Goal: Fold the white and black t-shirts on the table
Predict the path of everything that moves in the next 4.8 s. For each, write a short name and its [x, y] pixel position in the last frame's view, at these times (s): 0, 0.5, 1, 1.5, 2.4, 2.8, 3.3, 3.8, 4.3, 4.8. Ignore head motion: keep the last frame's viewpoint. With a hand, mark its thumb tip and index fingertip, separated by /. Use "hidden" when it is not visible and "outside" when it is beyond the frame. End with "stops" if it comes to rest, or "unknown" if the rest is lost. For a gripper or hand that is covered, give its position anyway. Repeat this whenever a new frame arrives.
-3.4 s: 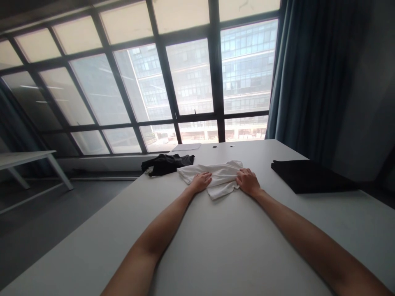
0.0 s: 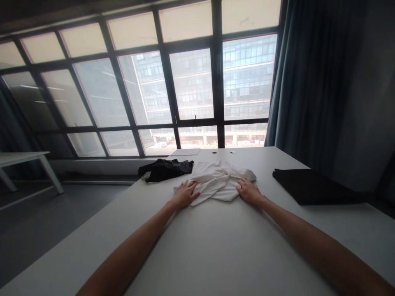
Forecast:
white t-shirt: [215, 182] [218, 182] [221, 180] [222, 180] [218, 203] [222, 202] [222, 209] [222, 209] [222, 211] [222, 213]
left hand: [199, 192]/[199, 183] [211, 188]/[211, 181] [219, 192]/[217, 182] [211, 181]/[214, 182] [200, 213]/[203, 219] [221, 219]/[229, 206] [223, 255]/[236, 241] [208, 217]/[210, 206] [201, 225]/[203, 213] [161, 184]/[160, 187]
right hand: [238, 187]/[237, 183] [247, 174]/[248, 169] [256, 163]/[257, 159] [247, 180]/[245, 175] [261, 230]/[256, 234] [255, 195]/[251, 191] [254, 188]/[252, 184] [255, 207]/[250, 200] [254, 210]/[247, 199] [302, 187]/[296, 185]

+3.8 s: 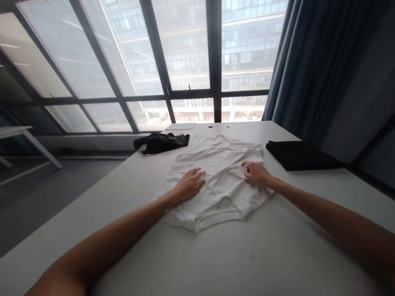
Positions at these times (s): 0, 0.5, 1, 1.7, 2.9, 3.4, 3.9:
white t-shirt: [216, 175] [216, 176] [216, 177] [218, 175] [218, 188] stops
left hand: [203, 181]/[205, 173] [197, 187]/[198, 178] [156, 153]/[156, 156] [199, 189]/[205, 178] [196, 162]/[198, 157] [195, 148]/[195, 146] [200, 146]/[199, 143]
right hand: [245, 172]/[242, 167] [245, 175]/[239, 166] [290, 154]/[285, 153] [255, 190]/[246, 180] unknown

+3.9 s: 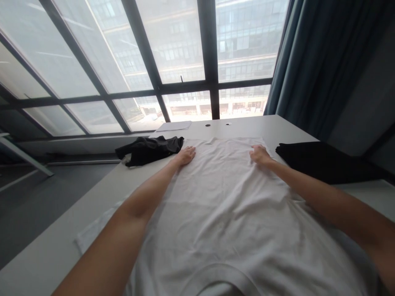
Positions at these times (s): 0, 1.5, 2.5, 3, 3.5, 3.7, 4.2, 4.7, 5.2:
white t-shirt: [222, 206] [230, 208] [230, 214] [229, 214] [230, 213] [227, 212] [228, 220] stops
left hand: [196, 152]/[196, 148] [203, 265]/[216, 237] outside/[233, 286] outside/[232, 283] [210, 279]/[227, 253] [213, 275]/[227, 246] [200, 274]/[215, 244] [187, 232]/[195, 211] [188, 233]/[195, 211]
right hand: [251, 150]/[251, 146] [278, 212]/[270, 193] [341, 193]/[344, 199] [357, 190]/[342, 173] [358, 192]/[338, 178] [307, 215]/[292, 197] [307, 221]/[299, 199] [338, 216]/[350, 201] [337, 212]/[336, 196]

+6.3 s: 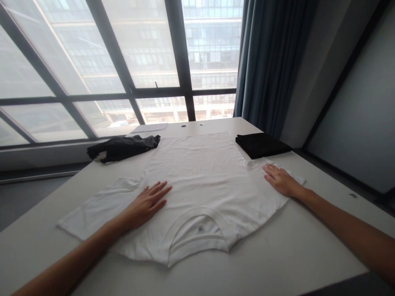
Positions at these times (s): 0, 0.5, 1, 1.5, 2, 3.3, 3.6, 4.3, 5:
left hand: [166, 201]/[172, 187] [159, 201]/[165, 185] [125, 188]/[123, 181] [154, 197]/[159, 184] [154, 197]/[158, 184] [165, 218]/[176, 197] [161, 209]/[171, 192] [164, 209]/[172, 190] [180, 190]/[186, 175]
right hand: [267, 176]/[264, 168] [215, 186]/[207, 178] [205, 193]/[201, 183] [205, 193]/[201, 182] unknown

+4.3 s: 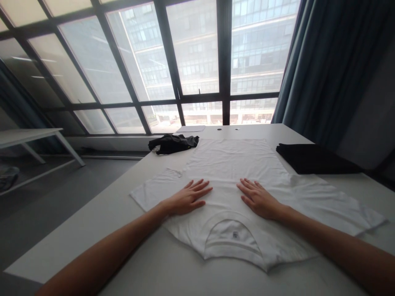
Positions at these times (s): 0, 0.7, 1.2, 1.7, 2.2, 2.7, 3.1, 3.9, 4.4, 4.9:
left hand: [204, 202]/[212, 187] [219, 188]/[224, 175] [209, 163]/[209, 158] [230, 157]/[230, 152] [230, 154]/[231, 150] [213, 151]/[211, 148] [219, 155]/[218, 151] [236, 187]/[238, 175] unknown
right hand: [242, 196]/[236, 184] [247, 181]/[245, 171] [261, 165]/[263, 161] [235, 157]/[235, 154] [240, 153]/[240, 150] [252, 151]/[255, 149] [245, 155]/[246, 152] [242, 175]/[241, 168] [247, 175]/[245, 169] [247, 175]/[245, 169]

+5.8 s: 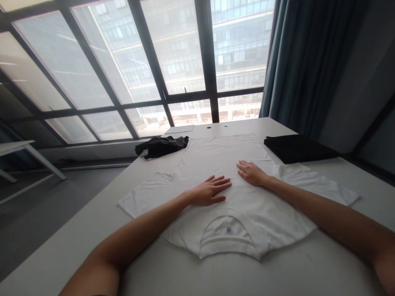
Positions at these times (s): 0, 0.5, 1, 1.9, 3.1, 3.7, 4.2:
right hand: [239, 171]/[236, 164] [238, 171]/[236, 164] [238, 171]/[236, 165] [245, 167]/[244, 160] [247, 210]/[237, 194] [247, 212]/[237, 195] [253, 196]/[248, 183]

